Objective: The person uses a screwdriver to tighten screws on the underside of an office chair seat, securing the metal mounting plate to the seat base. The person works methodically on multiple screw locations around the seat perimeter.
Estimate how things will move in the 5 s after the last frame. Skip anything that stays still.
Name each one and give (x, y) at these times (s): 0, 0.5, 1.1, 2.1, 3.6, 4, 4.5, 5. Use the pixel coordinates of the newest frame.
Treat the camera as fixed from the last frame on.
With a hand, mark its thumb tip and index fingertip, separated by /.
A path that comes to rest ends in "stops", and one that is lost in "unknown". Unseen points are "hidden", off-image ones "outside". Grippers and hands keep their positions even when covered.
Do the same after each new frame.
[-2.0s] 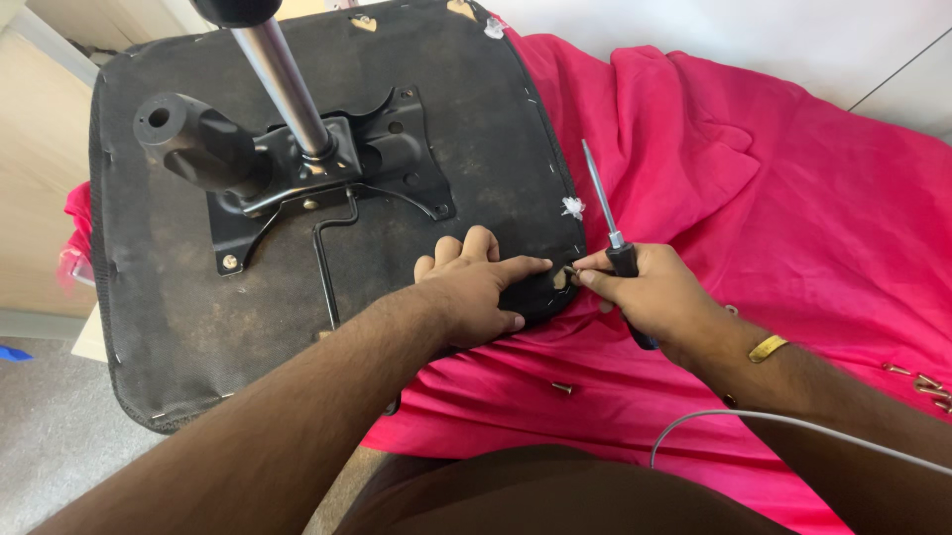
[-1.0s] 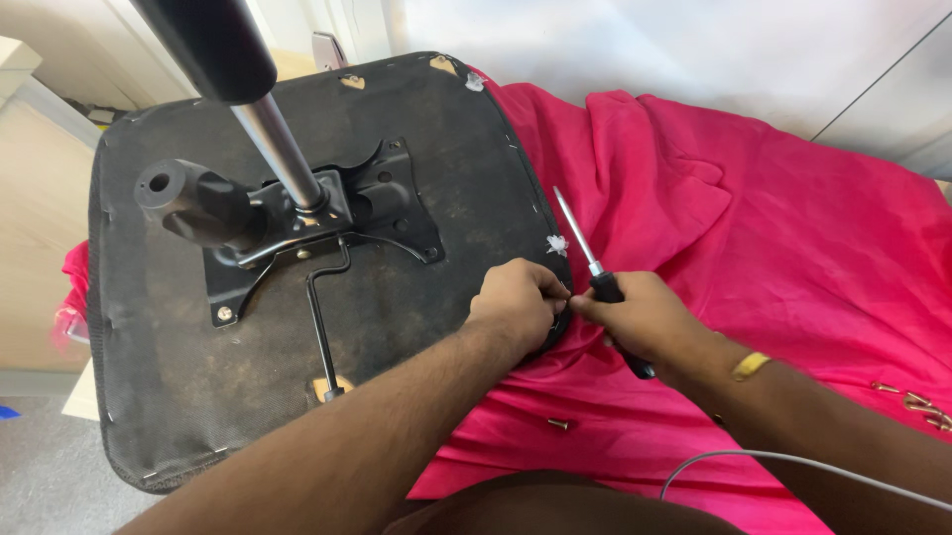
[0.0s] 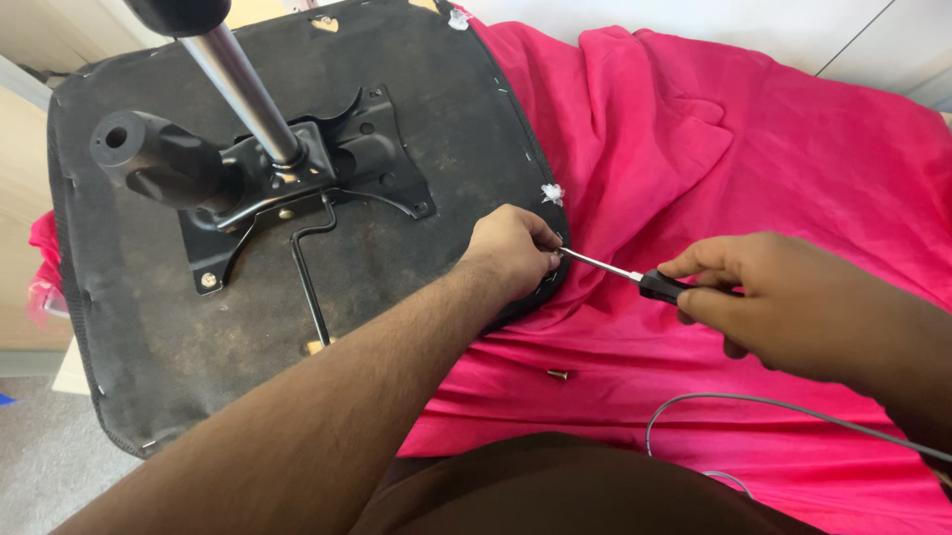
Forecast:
black-handled screwdriver: (654, 285) (648, 250) (623, 212) (614, 188) (618, 188) (608, 184) (618, 188) (596, 193)
left hand: (554, 262)/(557, 248) (566, 265)/(553, 251) (555, 251)/(547, 260) (552, 243)/(552, 248) (548, 250)/(550, 258) (552, 249)/(558, 249) (543, 247)/(552, 240) (544, 247)/(548, 241)
right hand: (678, 305)/(665, 289) (652, 228)/(674, 266) (725, 180)/(671, 160) (696, 96)/(685, 94) (658, 172)/(692, 150) (632, 168)/(664, 145) (665, 180)/(684, 151) (609, 179)/(637, 153)

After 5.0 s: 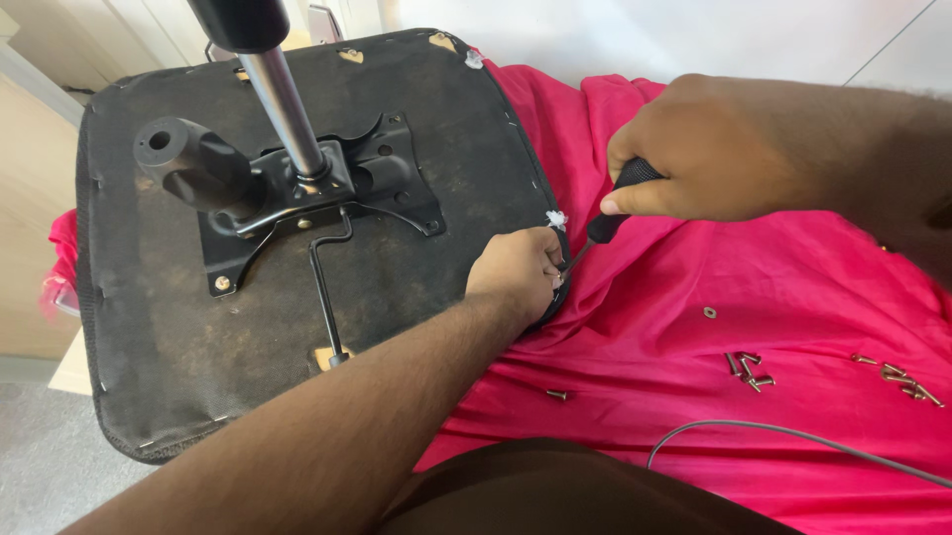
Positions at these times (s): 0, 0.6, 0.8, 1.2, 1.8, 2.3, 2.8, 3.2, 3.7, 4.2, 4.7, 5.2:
black-handled screwdriver: (607, 224) (605, 231) (599, 234) (620, 232) (632, 235) (650, 234) (629, 247) (621, 255) (601, 255) (617, 256) (608, 240) (616, 243)
left hand: (552, 275)/(555, 269) (545, 271)/(554, 272) (546, 274)/(555, 270) (546, 270)/(558, 268) (568, 329)/(552, 264) (546, 318)/(546, 256) (546, 314)/(537, 247) (542, 314)/(539, 251) (583, 313)/(571, 256) (592, 275)/(582, 280) stops
right hand: (620, 212)/(645, 190) (638, 252)/(649, 205) (621, 250)/(633, 205) (629, 219)/(666, 201) (648, 235)/(697, 213) (671, 256)/(678, 235) (650, 269)/(648, 242) (630, 275)/(663, 256) (628, 259)/(639, 251) (654, 286)/(606, 253) (599, 230)/(621, 211) (613, 223)/(636, 215)

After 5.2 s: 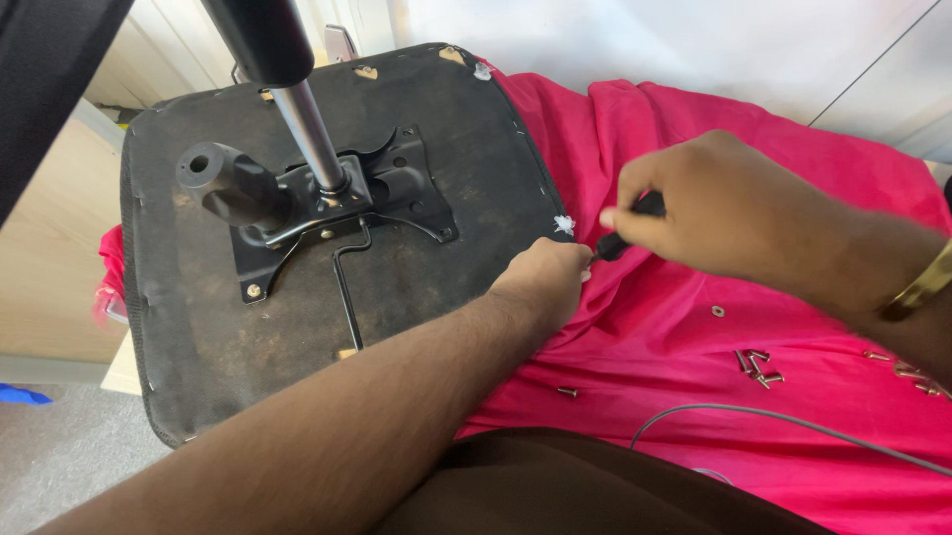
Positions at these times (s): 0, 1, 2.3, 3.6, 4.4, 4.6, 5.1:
left hand: (587, 272)/(585, 275) (587, 276)/(593, 275) (584, 279)/(580, 285) (555, 274)/(569, 275) (565, 297)/(556, 268) stops
right hand: (607, 227)/(630, 218) (617, 244)/(656, 226) (637, 257)/(659, 227) (610, 252)/(649, 230) (618, 231)/(653, 216) (614, 220)/(659, 218) (630, 232)/(657, 228)

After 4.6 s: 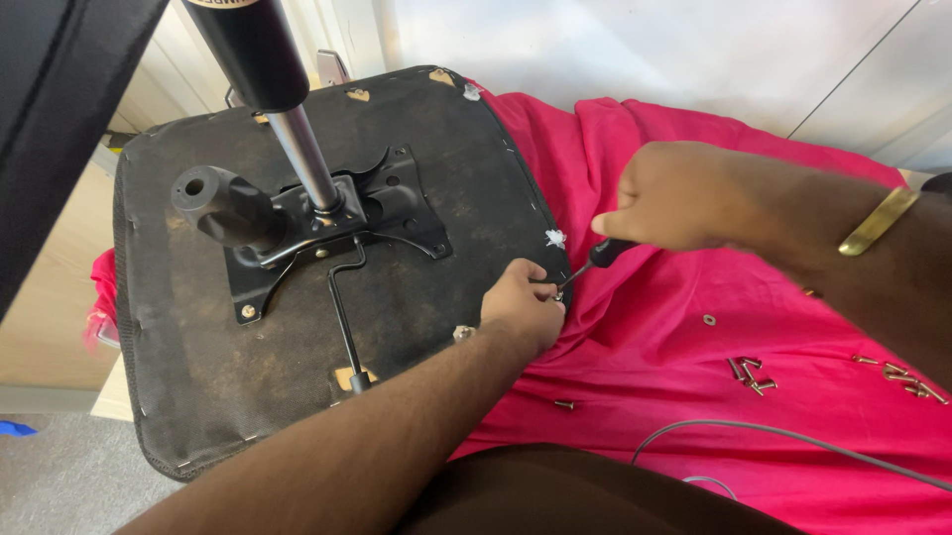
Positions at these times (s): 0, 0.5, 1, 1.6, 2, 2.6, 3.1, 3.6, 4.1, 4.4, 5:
black-handled screwdriver: (604, 253) (614, 251) (602, 247) (600, 248) (601, 248) (607, 254) (618, 251) (611, 258) (711, 305) (656, 354) (683, 381)
left hand: (559, 306)/(542, 277) (562, 309)/(546, 277) (579, 273)/(571, 280) (578, 282)/(573, 281) (581, 278)/(574, 285) (573, 278)/(576, 281) (569, 283)/(573, 283) (560, 282)/(565, 285) (556, 287)/(563, 288) (552, 309)/(561, 298) (560, 309)/(560, 307)
right hand: (602, 232)/(646, 229) (618, 243)/(644, 238) (575, 236)/(587, 204) (592, 216)/(636, 218) (604, 251)/(635, 216) (636, 269)/(684, 234) (638, 229)/(689, 225) (640, 273)/(657, 239) (759, 289)/(781, 311) (708, 343)/(715, 392) (716, 412)/(703, 411)

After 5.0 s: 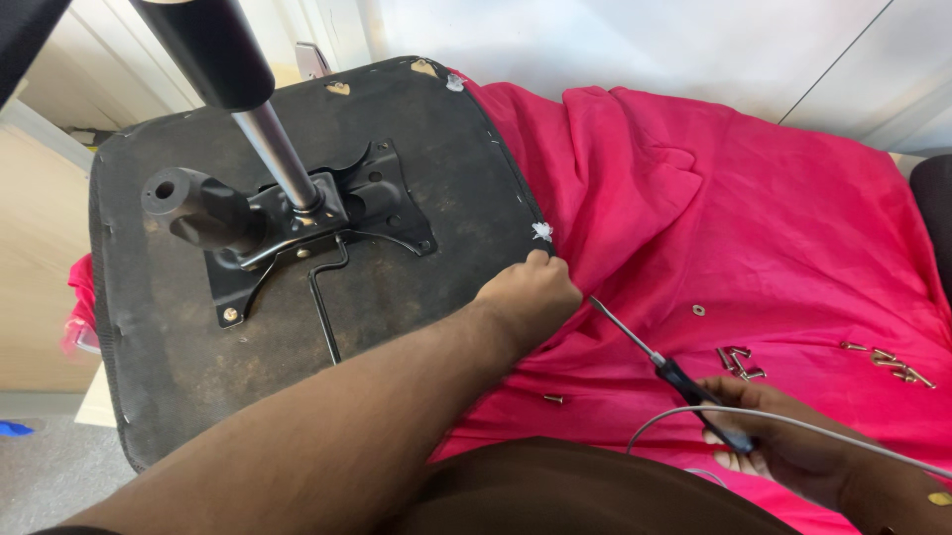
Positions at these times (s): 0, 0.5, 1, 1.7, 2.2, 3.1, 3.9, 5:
black-handled screwdriver: (672, 373) (663, 289) (633, 294) (623, 285) (598, 268) (570, 262) (571, 257) (579, 240)
left hand: (547, 303)/(548, 301) (536, 299)/(542, 286) (533, 305)/(544, 287) (531, 303)/(543, 284) (538, 304)/(542, 286) (563, 278)/(561, 274) (549, 264)/(556, 269) (548, 266)/(549, 266)
right hand: (704, 404)/(692, 402) (709, 319)/(702, 304) (667, 317)/(663, 288) (649, 311)/(650, 280) (624, 280)/(639, 271) (586, 274)/(588, 265) (567, 235)/(608, 254) (608, 265)/(618, 219)

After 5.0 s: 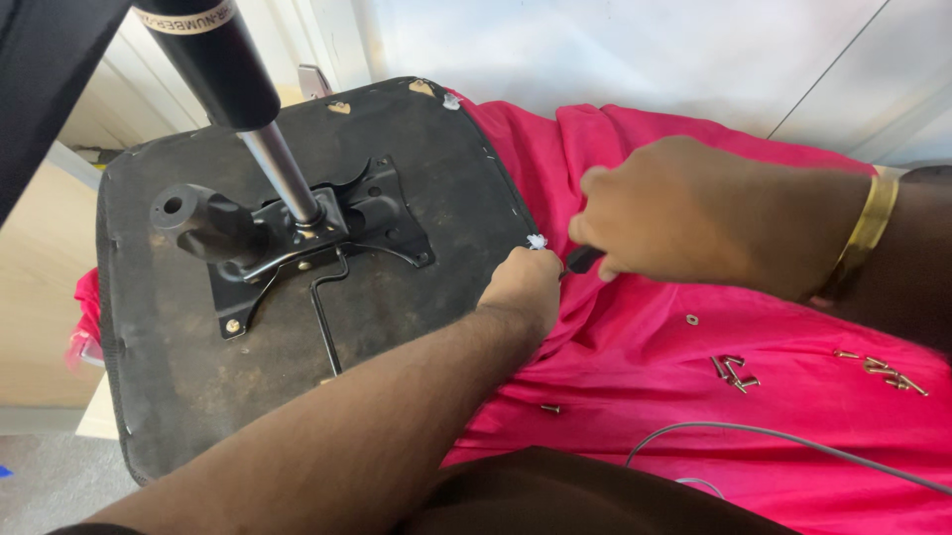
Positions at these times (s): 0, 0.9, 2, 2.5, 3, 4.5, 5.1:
right hand: (610, 283)/(620, 238) (597, 289)/(606, 257) (592, 246)/(630, 246) (587, 274)/(593, 255) (552, 284)/(572, 251) (594, 264)/(570, 225) (575, 211)/(610, 215)

